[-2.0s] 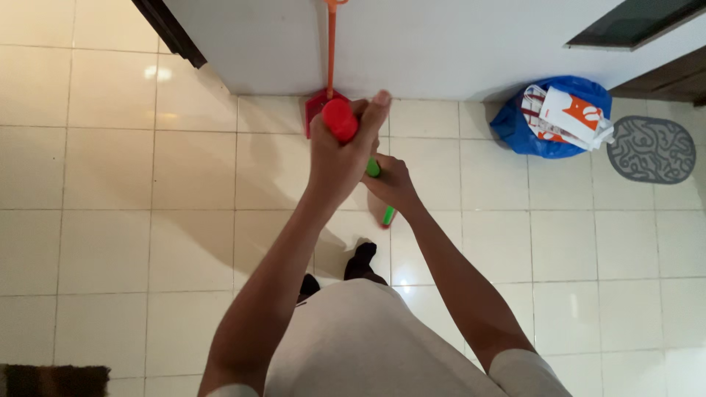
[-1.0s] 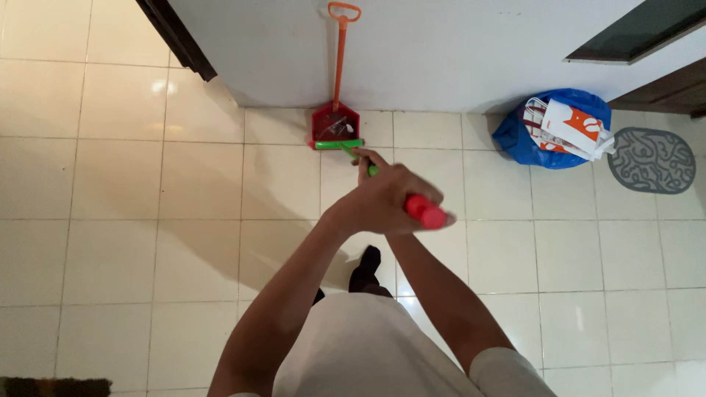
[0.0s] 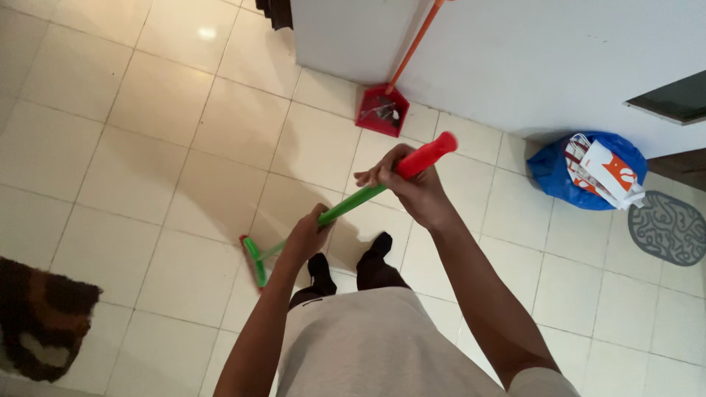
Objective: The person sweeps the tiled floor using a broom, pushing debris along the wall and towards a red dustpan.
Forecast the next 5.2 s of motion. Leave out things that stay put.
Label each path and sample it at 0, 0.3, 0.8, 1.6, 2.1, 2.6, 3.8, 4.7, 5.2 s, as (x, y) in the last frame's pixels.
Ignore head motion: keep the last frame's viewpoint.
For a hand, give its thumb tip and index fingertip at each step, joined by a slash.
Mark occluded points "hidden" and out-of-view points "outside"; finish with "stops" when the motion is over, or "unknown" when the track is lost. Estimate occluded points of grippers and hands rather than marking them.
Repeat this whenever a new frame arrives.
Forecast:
green and red broom: (334, 213) (332, 228) (407, 205) (421, 170) (316, 172) (369, 171) (331, 163) (340, 169) (316, 180)
left hand: (334, 219)/(327, 216) (333, 231)/(324, 231) (398, 193)/(397, 194) (428, 173)/(416, 163) (325, 165)/(322, 165) (384, 176)/(383, 178) (348, 174)/(353, 177) (359, 184)/(348, 185) (326, 179)/(317, 193)
right hand: (378, 169)/(383, 170) (396, 161)/(397, 172) (497, 170)/(510, 198) (599, 126)/(577, 178) (376, 154)/(374, 169) (437, 188)/(435, 203) (376, 195)/(375, 211) (373, 186)/(360, 203) (429, 141)/(413, 167)

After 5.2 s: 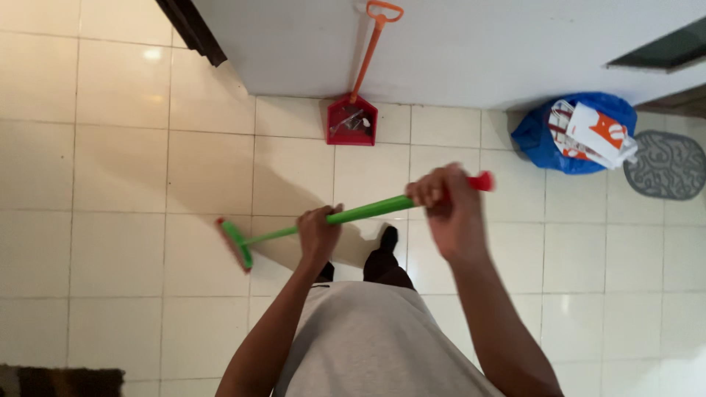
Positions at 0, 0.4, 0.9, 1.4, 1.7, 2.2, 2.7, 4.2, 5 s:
green and red broom: (339, 217) (390, 184) (495, 147) (478, 143) (501, 135) (440, 156) (343, 165) (206, 168) (219, 156)
left hand: (342, 207)/(335, 222) (391, 175)/(384, 182) (482, 131)/(469, 152) (467, 126)/(457, 145) (483, 118)/(466, 144) (433, 144)/(416, 167) (358, 155)/(351, 160) (244, 162)/(240, 168) (273, 159)/(267, 163)
right hand: (458, 168)/(445, 196) (478, 148)/(486, 178) (643, 157)/(669, 169) (555, 138)/(562, 148) (627, 145)/(665, 161) (588, 128)/(622, 149) (377, 155)/(393, 179) (252, 181)/(268, 202) (229, 195)/(256, 203)

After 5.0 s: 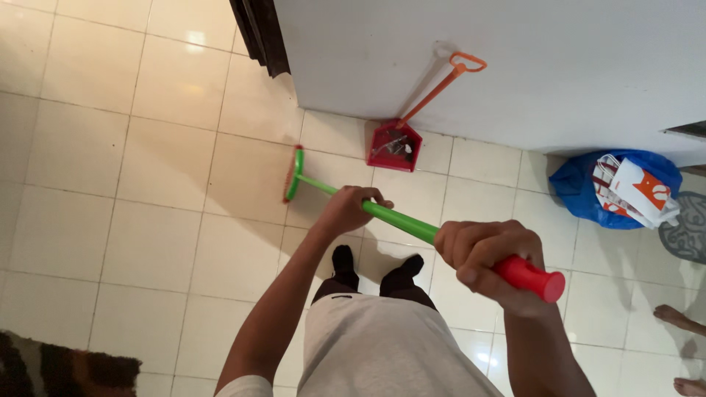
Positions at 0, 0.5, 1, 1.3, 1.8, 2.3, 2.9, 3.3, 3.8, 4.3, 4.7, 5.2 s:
green and red broom: (373, 208) (350, 176) (376, 192) (333, 189) (497, 189) (490, 163) (563, 227) (491, 274) (580, 285) (469, 250) (561, 297) (478, 282)
left hand: (391, 206)/(380, 207) (363, 172)/(349, 179) (378, 182)/(368, 193) (331, 174)/(323, 184) (480, 176)/(465, 191) (456, 152)/(450, 154) (518, 207)/(505, 221) (446, 245)/(443, 259) (547, 250)/(534, 258) (450, 222)/(438, 227) (535, 262)/(515, 278) (453, 263)/(447, 271)
right hand: (462, 274)/(481, 283) (381, 207)/(391, 221) (477, 221)/(503, 237) (394, 207)/(397, 212) (607, 219)/(645, 226) (587, 199)/(601, 208) outside (624, 301)/(643, 291) outside (564, 312)/(573, 324) outside (594, 241)/(606, 268)

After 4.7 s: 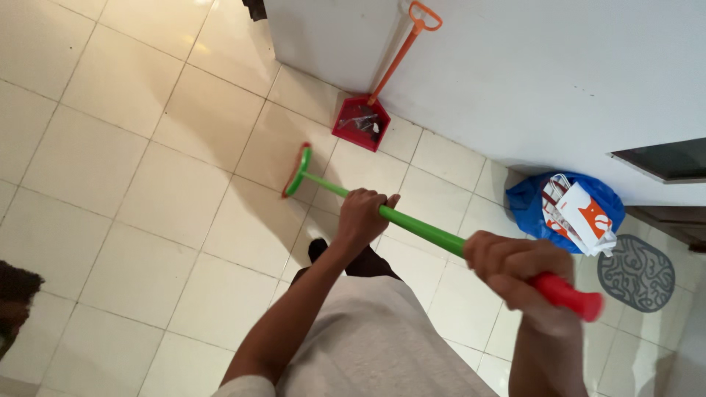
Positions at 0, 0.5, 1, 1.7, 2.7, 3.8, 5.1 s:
green and red broom: (390, 214) (340, 211) (444, 154) (515, 125) (437, 237) (537, 227) (666, 112)
left hand: (399, 200)/(382, 216) (340, 204)/(334, 213) (441, 139)/(439, 147) (492, 114)/(484, 134) (415, 231)/(413, 229) (493, 212)/(488, 211) (628, 91)/(606, 108)
right hand: (498, 281)/(524, 294) (426, 160)/(434, 188) (536, 142)/(556, 170) (654, 68)/(654, 88) (487, 154)/(510, 173) (653, 138)/(691, 145) outside

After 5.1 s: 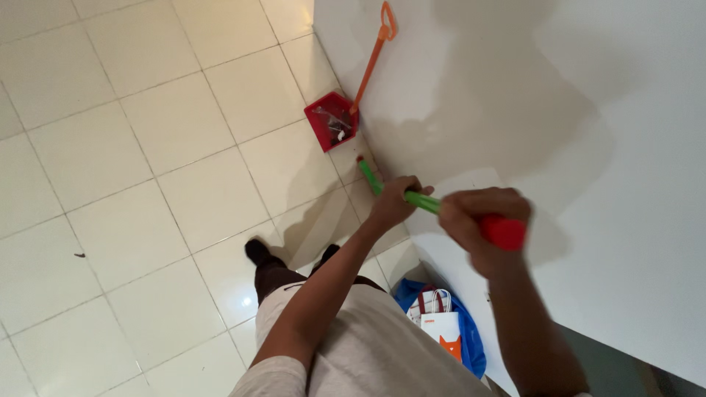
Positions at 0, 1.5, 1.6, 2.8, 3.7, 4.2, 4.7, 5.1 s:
green and red broom: (415, 198) (373, 209) (365, 200) (343, 165) (297, 179) (369, 139) (383, 143) (375, 153)
left hand: (432, 192)/(416, 198) (373, 212)/(372, 215) (369, 202)/(367, 206) (360, 154)/(361, 161) (299, 182)/(305, 179) (371, 137)/(377, 130) (375, 148)/(379, 142) (370, 152)/(376, 147)
right hand: (450, 204)/(446, 208) (425, 216)/(438, 238) (419, 214)/(431, 237) (355, 185)/(367, 199) (371, 122)/(385, 146) (412, 127)/(404, 139) (500, 68)/(523, 100) (441, 102)/(460, 122)

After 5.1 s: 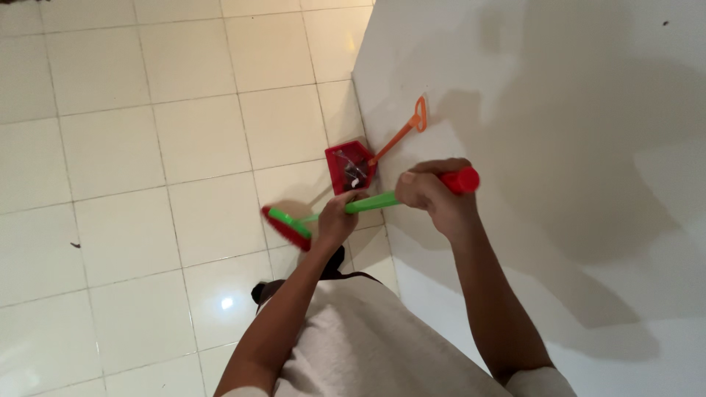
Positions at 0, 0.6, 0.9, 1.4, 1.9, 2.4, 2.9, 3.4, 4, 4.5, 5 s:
green and red broom: (355, 206) (363, 185) (316, 153) (324, 167) (290, 165) (314, 145) (318, 178) (298, 166) (328, 178) (326, 185) (321, 184)
left hand: (358, 200)/(365, 196) (370, 186)/(370, 175) (329, 154)/(331, 145) (340, 180)/(328, 178) (311, 181)/(308, 181) (330, 156)/(321, 154) (336, 188)/(328, 190) (322, 175)/(306, 182) (353, 183)/(352, 188) (352, 188)/(340, 198) (346, 183)/(342, 191)
right hand: (413, 176)/(429, 198) (470, 190)/(468, 217) (349, 195)/(346, 200) (361, 179)/(346, 191) (357, 190)/(346, 214) (325, 166)/(312, 178) (354, 198)/(340, 221) (401, 172)/(382, 192) (357, 176)/(342, 197) (415, 195)/(395, 211) (338, 185)/(327, 194)

